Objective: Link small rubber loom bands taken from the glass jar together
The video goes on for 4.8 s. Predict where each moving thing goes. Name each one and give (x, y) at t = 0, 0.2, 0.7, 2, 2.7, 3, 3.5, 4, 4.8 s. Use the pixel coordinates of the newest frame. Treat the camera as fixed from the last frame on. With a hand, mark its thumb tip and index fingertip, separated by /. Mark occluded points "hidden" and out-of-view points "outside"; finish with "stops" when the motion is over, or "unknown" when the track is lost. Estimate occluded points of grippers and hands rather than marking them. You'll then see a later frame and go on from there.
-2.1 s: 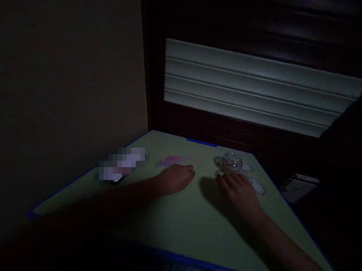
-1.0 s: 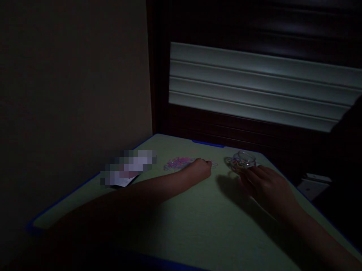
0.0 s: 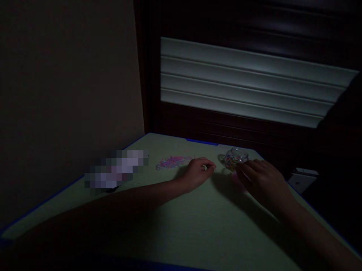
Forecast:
small thin metal tool: (235, 167) (230, 169) (226, 174) (253, 162) (250, 165) (249, 164) (245, 165) (243, 167) (241, 168)
left hand: (214, 167)/(216, 170) (220, 171)/(219, 173) (221, 171)/(221, 172) (219, 171)/(219, 174) (217, 172)/(218, 174) (217, 172)/(218, 174) (221, 175)/(220, 178) (194, 163)/(196, 164) (186, 162)/(188, 162)
right hand: (239, 173)/(237, 169) (235, 175)/(232, 170) (229, 182)/(229, 180) (261, 168)/(257, 167) (259, 171)/(254, 170) (258, 172)/(253, 169) (251, 170)/(251, 172) (246, 170)/(249, 171) (245, 173)/(247, 172)

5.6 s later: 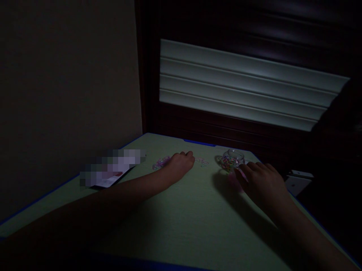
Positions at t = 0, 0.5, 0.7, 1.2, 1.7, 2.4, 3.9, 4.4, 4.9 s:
small thin metal tool: (235, 168) (233, 169) (227, 171) (221, 174) (221, 175) (234, 169) (246, 166) (246, 164) (241, 167)
small pink loom band: hidden (214, 175) (214, 173) (217, 172) (219, 174) hidden (220, 192) stops
left hand: (185, 163)/(189, 162) (215, 172)/(214, 175) (214, 171)/(213, 173) (217, 171)/(217, 174) (219, 174)/(219, 176) (220, 181)/(220, 183) (216, 187)/(217, 190) (220, 197)/(220, 196) (219, 193)/(220, 197)
right hand: (239, 174)/(241, 174) (235, 175)/(235, 171) (231, 178)/(230, 176) (226, 184)/(222, 180) (229, 185)/(224, 181) (243, 176)/(237, 173) (256, 173)/(251, 174) (254, 172)/(250, 172) (245, 170)/(245, 170)

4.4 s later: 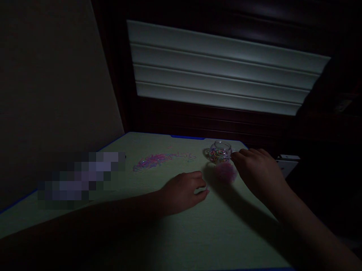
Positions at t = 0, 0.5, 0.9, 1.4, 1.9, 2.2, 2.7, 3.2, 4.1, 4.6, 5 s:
small thin metal tool: (231, 155) (226, 158) (223, 159) (217, 162) (208, 167) (210, 168) (227, 157) (231, 157) (228, 157) stops
small pink loom band: (206, 187) (205, 186) (204, 182) (200, 169) (204, 171) (205, 171) hidden hidden hidden hidden hidden
left hand: (206, 192)/(207, 191) (205, 189)/(208, 191) (203, 186)/(204, 190) (199, 170)/(200, 172) (205, 174)/(206, 177) (205, 174)/(206, 177) (202, 172)/(203, 174) (199, 170)/(201, 172) (198, 170)/(201, 173) (187, 163)/(189, 166) (185, 163)/(186, 165)
right hand: (239, 162)/(236, 163) (230, 161)/(230, 161) (227, 164)/(228, 162) (223, 169)/(221, 166) (217, 176)/(210, 170) (218, 176)/(213, 173) (233, 165)/(229, 163) (241, 164)/(235, 167) (235, 162)/(233, 163) (233, 163)/(233, 165) (232, 163)/(231, 164)

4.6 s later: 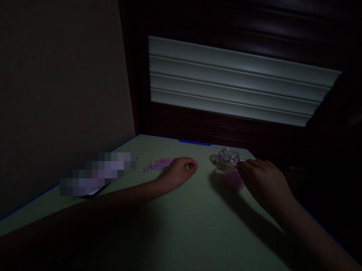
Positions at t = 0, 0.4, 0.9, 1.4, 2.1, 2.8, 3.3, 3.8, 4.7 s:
small thin metal tool: (236, 166) (236, 166) (235, 166) (233, 167) (231, 169) (227, 171) (221, 170) (219, 170) (219, 175)
left hand: (196, 167)/(197, 171) (193, 167)/(195, 169) (195, 168)/(194, 170) (196, 168)/(194, 170) (195, 167)/(193, 171) (197, 165)/(198, 167) (203, 173)/(206, 173) (206, 180)/(209, 179) (207, 183)/(211, 182)
right hand: (242, 170)/(242, 173) (241, 171)/(240, 172) (240, 171)/(239, 173) (239, 172)/(237, 172) (235, 174)/(235, 173) (232, 175)/(235, 176) (228, 178)/(226, 176) (225, 181)/(218, 171) (225, 183)/(223, 184)

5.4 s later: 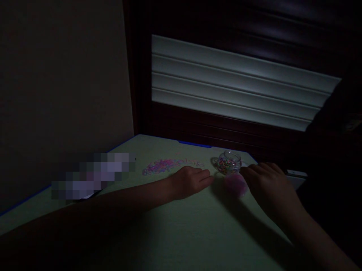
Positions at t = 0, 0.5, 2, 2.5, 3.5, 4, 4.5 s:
left hand: (205, 181)/(208, 181) (207, 178)/(206, 178) (200, 170)/(200, 172) (199, 166)/(198, 168) (199, 166)/(198, 167) (200, 164)/(198, 167) (200, 161)/(200, 162)
right hand: (247, 178)/(242, 177) (252, 178)/(243, 178) (242, 177)/(239, 176) (242, 176)/(239, 176) (242, 178)/(238, 177) stops

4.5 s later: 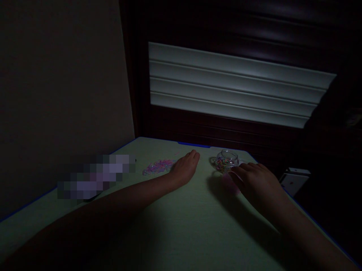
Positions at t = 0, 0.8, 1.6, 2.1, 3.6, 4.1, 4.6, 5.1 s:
small thin metal tool: (229, 170) (220, 171) (218, 177) (220, 176) (237, 168) stops
left hand: (197, 161)/(197, 162) (208, 174)/(212, 173) (211, 179)/(213, 178) (211, 180)/(213, 178) (210, 178)/(213, 177) (208, 173)/(211, 173) (194, 161)/(196, 162) (196, 164)/(193, 166)
right hand: (234, 176)/(233, 176) (226, 181)/(221, 176) (223, 184)/(221, 184) (224, 183)/(225, 185) (247, 176)/(240, 175) (245, 176)/(241, 176) stops

